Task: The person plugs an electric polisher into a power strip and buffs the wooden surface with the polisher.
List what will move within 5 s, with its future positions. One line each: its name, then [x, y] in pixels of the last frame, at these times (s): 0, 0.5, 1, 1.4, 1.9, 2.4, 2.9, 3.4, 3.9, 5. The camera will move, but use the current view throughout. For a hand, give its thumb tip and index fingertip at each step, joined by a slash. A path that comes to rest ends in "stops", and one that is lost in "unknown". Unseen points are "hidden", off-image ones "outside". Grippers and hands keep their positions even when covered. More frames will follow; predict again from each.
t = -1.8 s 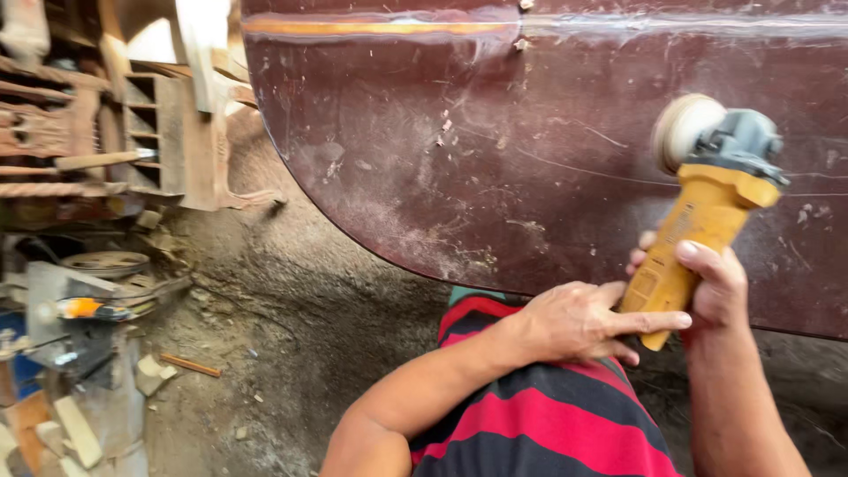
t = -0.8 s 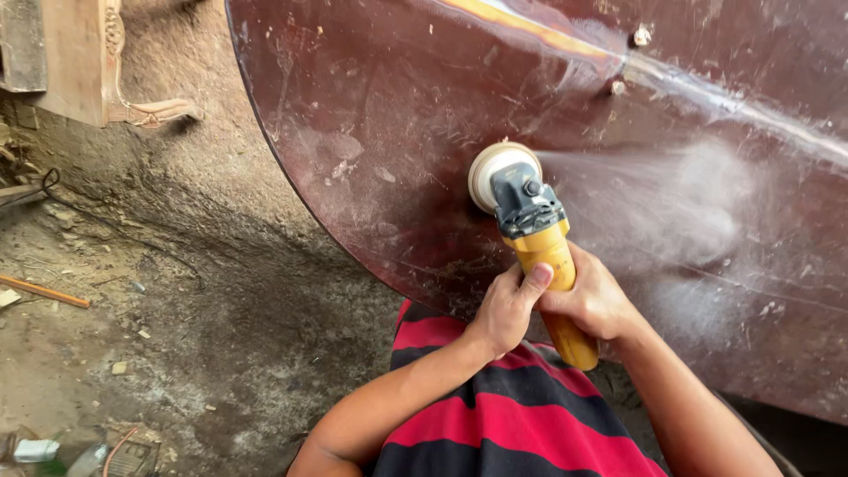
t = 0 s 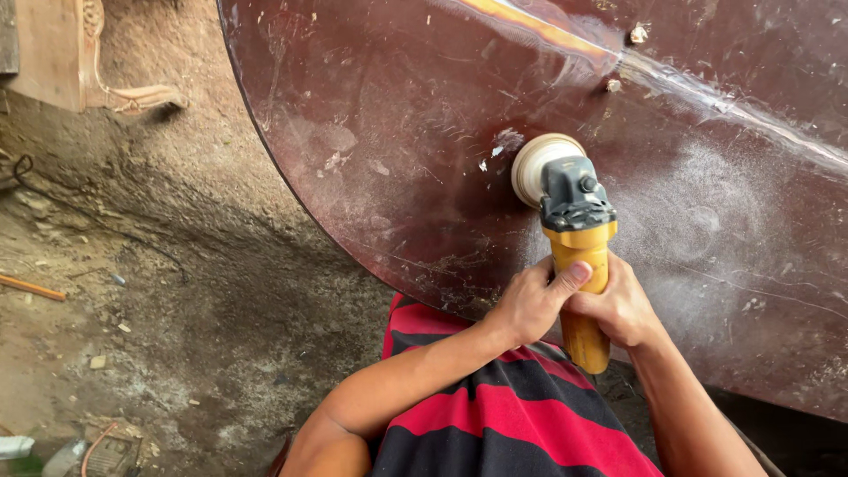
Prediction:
yellow electric polisher: [578, 241] [564, 242] [550, 236] [555, 238] [561, 239] [684, 204] [716, 196] [681, 181] [744, 207] [765, 221]
left hand: [580, 263]/[577, 261] [566, 267]/[567, 266] [557, 260]/[562, 255] [563, 264]/[562, 263] [576, 258]/[565, 258] [705, 226]/[663, 221] [736, 219]/[679, 218] [709, 205]/[670, 202] [765, 227]/[697, 223] [796, 240]/[731, 236]
right hand: [565, 294]/[561, 257] [556, 294]/[552, 255] [547, 288]/[543, 248] [549, 289]/[547, 255] [549, 289]/[548, 251] [661, 249]/[656, 209] [691, 238]/[687, 205] [662, 227]/[659, 186] [713, 240]/[705, 213] [729, 249]/[728, 226]

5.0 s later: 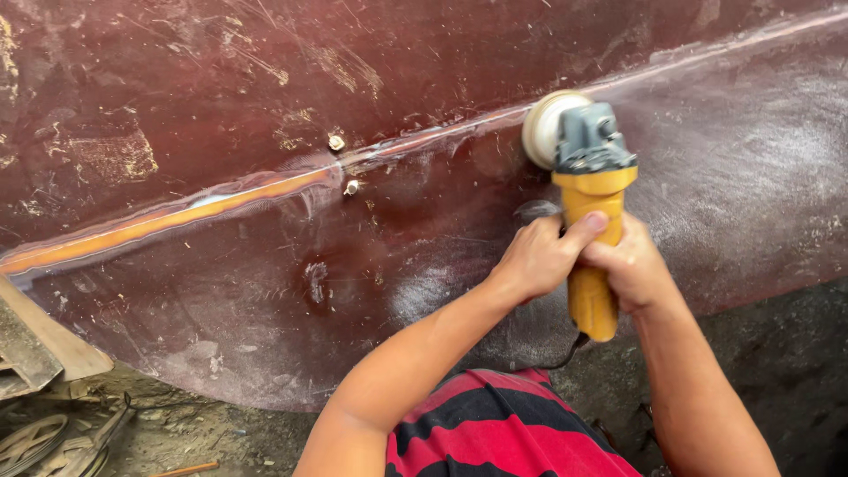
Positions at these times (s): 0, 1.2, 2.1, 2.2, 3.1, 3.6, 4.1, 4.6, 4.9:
yellow electric polisher: [591, 199] [542, 222] [605, 190] [630, 190] [448, 269] [543, 226] [484, 250] [637, 240] [496, 265]
left hand: [599, 214]/[587, 224] [554, 245]/[559, 247] [613, 207]/[601, 222] [635, 208]/[612, 218] [451, 290]/[466, 284] [549, 243]/[531, 255] [498, 272]/[503, 265] [652, 255]/[600, 270] [506, 291]/[509, 280]
right hand: [582, 243]/[574, 219] [540, 270]/[537, 230] [601, 236]/[591, 203] [618, 234]/[609, 204] [456, 317]/[448, 278] [536, 268]/[530, 241] [496, 297]/[487, 257] [627, 273]/[614, 256] [505, 312]/[492, 270]

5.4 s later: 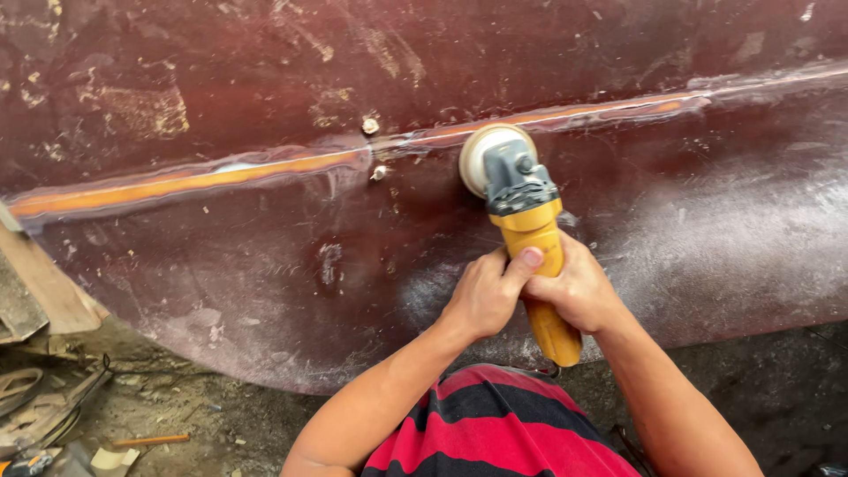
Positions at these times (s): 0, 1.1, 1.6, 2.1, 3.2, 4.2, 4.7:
yellow electric polisher: [527, 232] [578, 226] [607, 222] [555, 221] [718, 130] [789, 222] [596, 266]
left hand: [532, 248]/[530, 249] [588, 246]/[566, 256] [616, 243]/[581, 258] [457, 210]/[454, 189] [409, 133]/[337, 123] [640, 256]/[625, 252] [613, 291]/[608, 276]
right hand: [524, 281]/[515, 241] [566, 272]/[556, 242] [599, 267]/[588, 238] [548, 274]/[544, 236] [716, 182]/[698, 149] [779, 266]/[751, 246] [610, 314]/[587, 276]

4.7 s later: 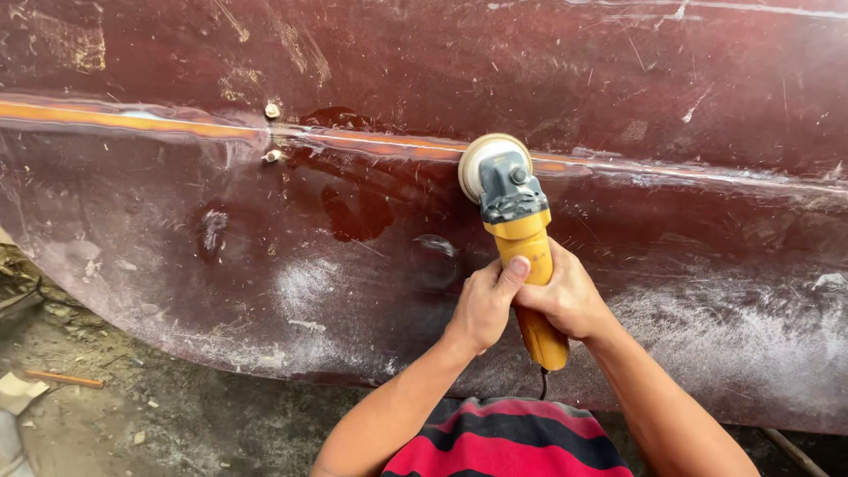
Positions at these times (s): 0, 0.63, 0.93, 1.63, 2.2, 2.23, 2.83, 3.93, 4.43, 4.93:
yellow electric polisher: [519, 238] [590, 232] [643, 244] [750, 270] [615, 263] [603, 260] [592, 249] [772, 274] [582, 231] [675, 255]
left hand: [522, 260]/[530, 261] [590, 243]/[600, 259] [645, 254]/[642, 269] [757, 284]/[730, 293] [620, 285]/[609, 286] [607, 278]/[598, 278] [591, 260]/[595, 275] [776, 291]/[709, 302] [596, 252]/[586, 262] [688, 272]/[661, 275]
right hand: [512, 287]/[509, 249] [571, 270]/[577, 243] [617, 279]/[622, 251] [709, 300]/[717, 274] [597, 309]/[598, 270] [586, 304]/[586, 263] [564, 286]/[572, 258] [740, 296]/[734, 279] [565, 279]/[572, 244] [651, 290]/[653, 253]

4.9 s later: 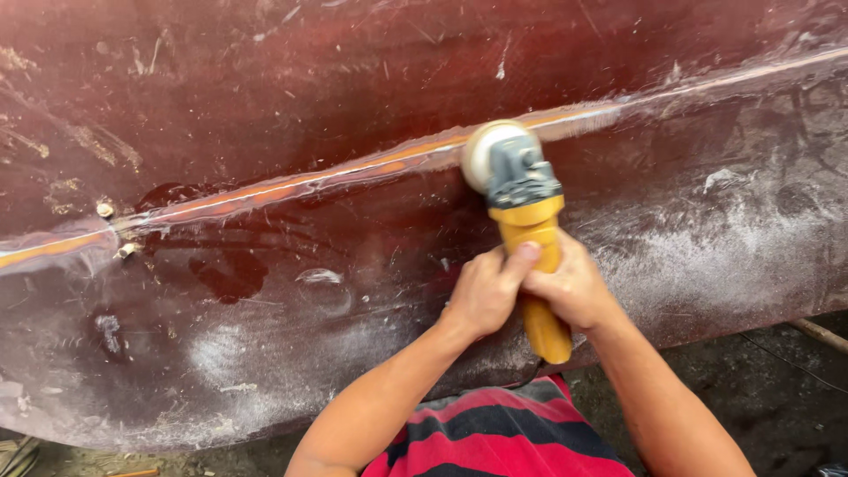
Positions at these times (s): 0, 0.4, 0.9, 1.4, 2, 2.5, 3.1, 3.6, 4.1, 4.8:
yellow electric polisher: [526, 228] [538, 218] [510, 225] [634, 206] [577, 209] [618, 201] [674, 202] [624, 216] [589, 224] [573, 210]
left hand: [530, 244]/[534, 246] [540, 234]/[546, 238] [520, 249]/[529, 252] [643, 223]/[621, 237] [591, 227]/[591, 234] [630, 216]/[618, 223] [686, 222]/[656, 235] [637, 232]/[625, 237] [603, 242]/[605, 244] [588, 229]/[597, 231]
right hand: [519, 271]/[513, 233] [529, 263]/[526, 225] [511, 268]/[506, 232] [619, 251]/[614, 224] [580, 253]/[567, 225] [616, 242]/[603, 210] [659, 245]/[646, 215] [616, 259]/[607, 228] [590, 267]/[583, 234] [578, 255]/[578, 219]

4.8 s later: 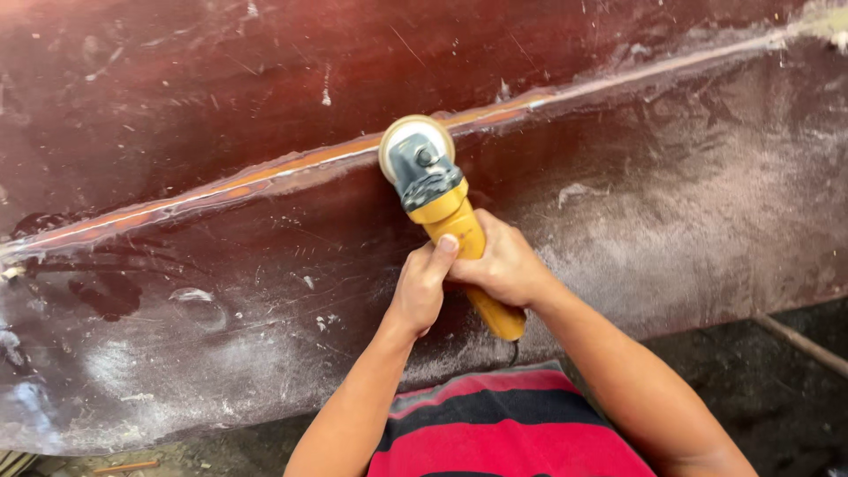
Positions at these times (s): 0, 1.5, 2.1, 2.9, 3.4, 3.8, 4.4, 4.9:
yellow electric polisher: [445, 219] [465, 216] [384, 225] [499, 212] [498, 234] [493, 225] stops
left hand: [448, 236]/[475, 238] [188, 169]/[129, 133] [187, 158]/[122, 121] [183, 161]/[117, 124] [173, 155]/[109, 118] [173, 154]/[107, 118] [178, 151]/[108, 117] [180, 159]/[114, 131]
right hand: [452, 262]/[459, 227] [429, 253]/[450, 231] [361, 273]/[381, 237] [462, 251]/[481, 225] [464, 284]/[479, 248] [460, 272]/[476, 240] [467, 271]/[480, 237] [474, 277]/[482, 246]

